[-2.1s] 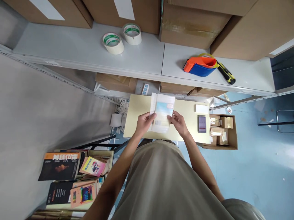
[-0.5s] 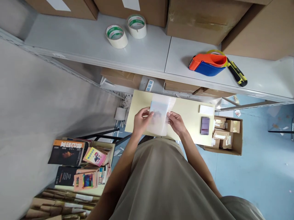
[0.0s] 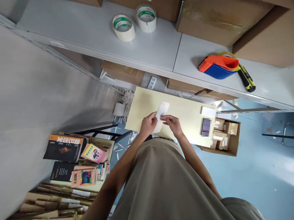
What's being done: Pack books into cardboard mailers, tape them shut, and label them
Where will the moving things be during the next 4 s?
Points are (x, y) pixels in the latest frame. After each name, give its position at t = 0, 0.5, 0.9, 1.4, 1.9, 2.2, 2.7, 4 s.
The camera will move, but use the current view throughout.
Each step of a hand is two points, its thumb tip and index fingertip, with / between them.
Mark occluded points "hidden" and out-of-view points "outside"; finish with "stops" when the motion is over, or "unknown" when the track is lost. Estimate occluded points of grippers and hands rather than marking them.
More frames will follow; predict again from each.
small book in translucent white wrap: (160, 117) (144, 113) (141, 104) stops
left hand: (159, 118)/(160, 113) (136, 111)/(139, 108) (136, 103)/(138, 101) (121, 120)/(122, 118) (103, 184)/(106, 171) outside/(89, 206) outside outside
right hand: (163, 116)/(161, 117) (148, 112)/(149, 112) (140, 105)/(144, 106) (137, 120)/(141, 119) (129, 162)/(131, 154) (112, 193)/(115, 182) outside outside

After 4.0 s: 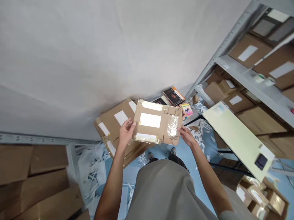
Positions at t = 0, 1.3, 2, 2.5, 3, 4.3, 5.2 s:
small brown cardboard box with white labels: (158, 123) (243, 127) (244, 122) (246, 126) (254, 125) (257, 124) (258, 123)
left hand: (135, 122)/(132, 118) (235, 117)/(227, 117) (233, 116)/(232, 115) (239, 114)/(235, 117) (251, 117)/(242, 118) (246, 119)/(244, 116) (245, 119)/(244, 119)
right hand: (177, 128)/(176, 128) (262, 138)/(255, 138) (253, 132)/(252, 132) (259, 133)/(251, 132) (267, 131)/(258, 131) (264, 132)/(260, 132) (263, 132)/(259, 132)

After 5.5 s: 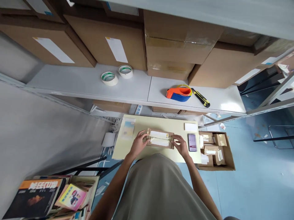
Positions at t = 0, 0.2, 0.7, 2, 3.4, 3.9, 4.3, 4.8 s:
small brown cardboard box with white labels: (160, 139) (160, 139) (158, 145) (137, 142) (139, 139) (150, 138) stops
orange and blue tape dispenser: (179, 93) (179, 93) (178, 93) (147, 147) (147, 148) (147, 141) stops
left hand: (148, 139)/(149, 136) (151, 133)/(151, 131) (169, 107)/(172, 105) (133, 138)/(142, 142) (134, 140)/(139, 142) (146, 136)/(146, 140) (149, 140)/(146, 131) (156, 146)/(155, 133)
right hand: (172, 141)/(171, 137) (173, 137)/(171, 135) (178, 100)/(180, 91) (145, 156)/(152, 149) (145, 152)/(156, 149) (143, 145)/(156, 144) (142, 145)/(155, 145) (144, 146)/(156, 144)

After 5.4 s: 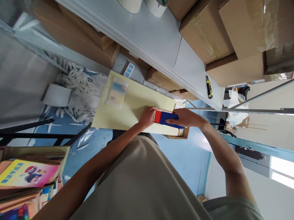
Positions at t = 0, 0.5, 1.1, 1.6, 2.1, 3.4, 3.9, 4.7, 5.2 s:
small brown cardboard box with white labels: (157, 116) (159, 116) (161, 119) (159, 121) (156, 119) (155, 118) (160, 120) (164, 122) (161, 120)
orange and blue tape dispenser: (169, 119) (174, 121) (172, 123) (167, 128) (182, 131) (170, 127) (175, 120) (198, 75) (198, 75)
left hand: (157, 118)/(160, 112) (155, 119)/(156, 109) (154, 121)/(154, 113) (153, 119)/(151, 119) (148, 115)/(146, 113) (148, 115)/(145, 114) (154, 112)/(151, 107) (167, 99)/(167, 92) (148, 118)/(146, 118)
right hand: (166, 121)/(174, 121) (171, 123)/(178, 124) (167, 125)/(172, 125) (166, 129)/(167, 128) (180, 131)/(182, 133) (171, 130)/(171, 127) (177, 123)/(177, 123) (197, 88)/(202, 79) (165, 125)/(164, 128)

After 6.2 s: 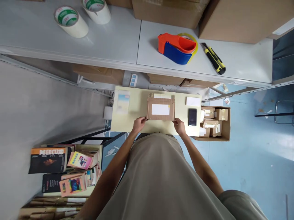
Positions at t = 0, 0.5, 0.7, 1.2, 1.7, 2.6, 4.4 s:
small brown cardboard box with white labels: (161, 108) (161, 108) (162, 105) (161, 112) (168, 111) (160, 111) (162, 113)
left hand: (147, 119)/(148, 119) (151, 108)/(148, 104) (144, 105)/(145, 103) (154, 115)/(145, 108) (171, 112)/(168, 104) (156, 118)/(155, 111) (121, 110)/(122, 106)
right hand: (175, 122)/(172, 122) (175, 108)/(175, 107) (180, 109)/(177, 107) (168, 114)/(177, 109) (191, 115)/(194, 111) (166, 114)/(162, 112) unknown

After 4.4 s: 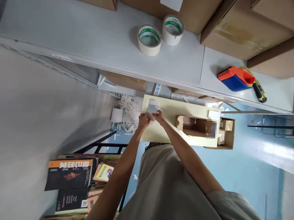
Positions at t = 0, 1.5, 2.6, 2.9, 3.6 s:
small book in translucent white wrap: (153, 110) (201, 124) (195, 124) (195, 124) hidden
left hand: (149, 118)/(149, 114) (196, 124)/(199, 122) (188, 125)/(184, 121) (194, 135)/(190, 125) (186, 124)/(186, 119)

